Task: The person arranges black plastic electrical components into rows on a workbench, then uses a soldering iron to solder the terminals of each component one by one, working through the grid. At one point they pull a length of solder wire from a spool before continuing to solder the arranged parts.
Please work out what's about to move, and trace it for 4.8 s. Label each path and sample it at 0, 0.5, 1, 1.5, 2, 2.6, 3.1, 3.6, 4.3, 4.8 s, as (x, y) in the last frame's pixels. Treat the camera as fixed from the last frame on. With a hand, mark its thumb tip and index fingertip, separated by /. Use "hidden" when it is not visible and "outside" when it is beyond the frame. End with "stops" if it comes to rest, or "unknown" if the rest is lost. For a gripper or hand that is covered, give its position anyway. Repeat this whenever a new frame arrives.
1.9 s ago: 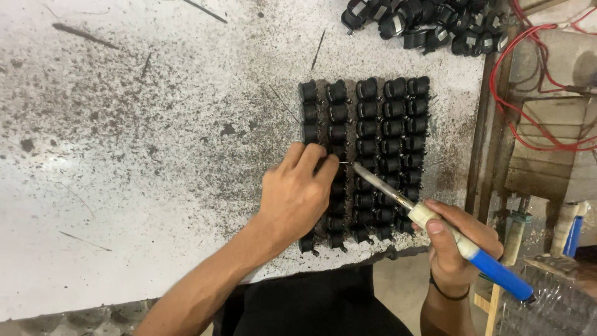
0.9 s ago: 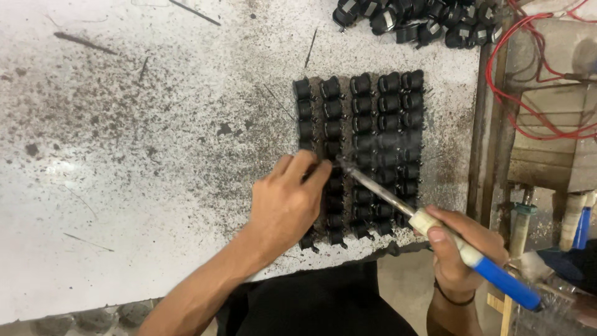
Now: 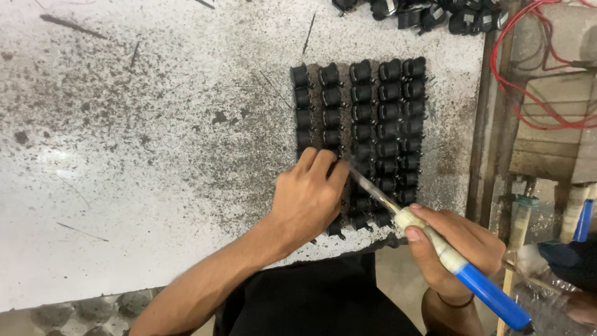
soldering iron with blue and cream handle: (428, 238) (436, 250) (429, 257) (437, 257) (434, 272) (427, 278) (433, 286) (430, 292) (410, 299) (420, 303)
thin piece of solder wire: (340, 173) (332, 181) (335, 188) (338, 195) (341, 202) (337, 210) (334, 217) (340, 219) (334, 223) (329, 226)
left hand: (331, 191)/(343, 167) (313, 200)/(323, 179) (330, 210)/(339, 185) (333, 196)/(338, 180) (322, 220)/(332, 200) (332, 217)/(339, 200) (312, 228)/(327, 209) (326, 234)/(333, 215) (330, 228)/(335, 212) (312, 240)/(323, 227)
right hand: (407, 225)/(419, 205) (430, 241)/(433, 221) (416, 248)/(426, 228) (421, 249)/(429, 225) (425, 266)/(430, 246) (407, 260)/(417, 240) (424, 275)/(429, 255) (424, 282)/(429, 261) (391, 280)/(400, 262) (402, 284)/(408, 268)

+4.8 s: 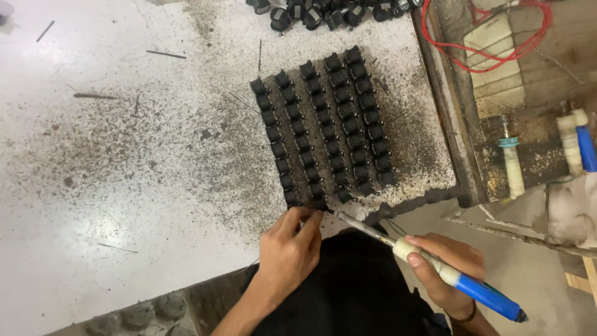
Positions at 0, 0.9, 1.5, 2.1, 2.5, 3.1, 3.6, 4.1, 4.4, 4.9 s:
soldering iron with blue and cream handle: (424, 260) (405, 267) (535, 230) (560, 138) (560, 138) hidden hidden hidden hidden hidden
cream soldering iron with teal collar: (510, 154) (510, 154) (510, 154) (509, 153) (421, 222) (374, 204) (380, 272) (377, 271) (366, 275) (381, 254)
thin piece of solder wire: (326, 212) (346, 237) (360, 255) (334, 221) (411, 235) (314, 239) (305, 223) (307, 223) (311, 221) (304, 211)
left hand: (315, 229)/(320, 214) (329, 223)/(330, 211) (351, 246)/(356, 246) (336, 220)/(341, 218) (397, 230)/(401, 227) (298, 233)/(308, 228) (290, 236)/(297, 224) (295, 239)/(300, 225) (301, 239)/(303, 226) (291, 225)/(298, 207)
right hand: (411, 252)/(413, 235) (389, 258)/(393, 242) (531, 222)/(524, 208) (481, 141)/(497, 142) (415, 220)/(427, 211) (387, 220)/(369, 187) (378, 276)/(380, 253) (376, 276)/(380, 253) (369, 281)/(370, 256) (383, 261)/(386, 239)

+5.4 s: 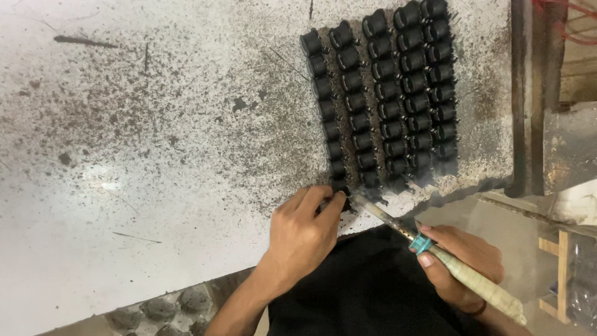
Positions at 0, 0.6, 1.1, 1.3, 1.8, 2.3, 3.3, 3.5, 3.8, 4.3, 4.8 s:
cream soldering iron with teal collar: (433, 251) (428, 256) (449, 243) (441, 234) (418, 245) (439, 214) (443, 189) (439, 186) (422, 187) (443, 160) (421, 159)
thin piece of solder wire: (348, 194) (350, 195) (332, 213) (349, 177) (354, 176) (343, 158) (343, 139) (347, 140) (346, 137) (341, 118) (344, 117)
left hand: (331, 211)/(340, 194) (332, 212)/(342, 194) (321, 213)/(323, 203) (318, 208)/(335, 177) (335, 199)/(344, 179) (315, 184)/(331, 152) (318, 161)/(334, 135) (328, 163)/(336, 143) (334, 161)/(337, 146) (314, 135)/(330, 114) (328, 139)/(332, 123)
right hand: (422, 249)/(427, 224) (420, 257)/(427, 233) (437, 239)/(437, 214) (432, 235)/(436, 210) (409, 241)/(416, 220) (431, 214)/(433, 189) (437, 191)/(436, 165) (428, 184)/(430, 158) (414, 192)/(421, 164) (438, 161)/(435, 138) (405, 159)/(413, 133)

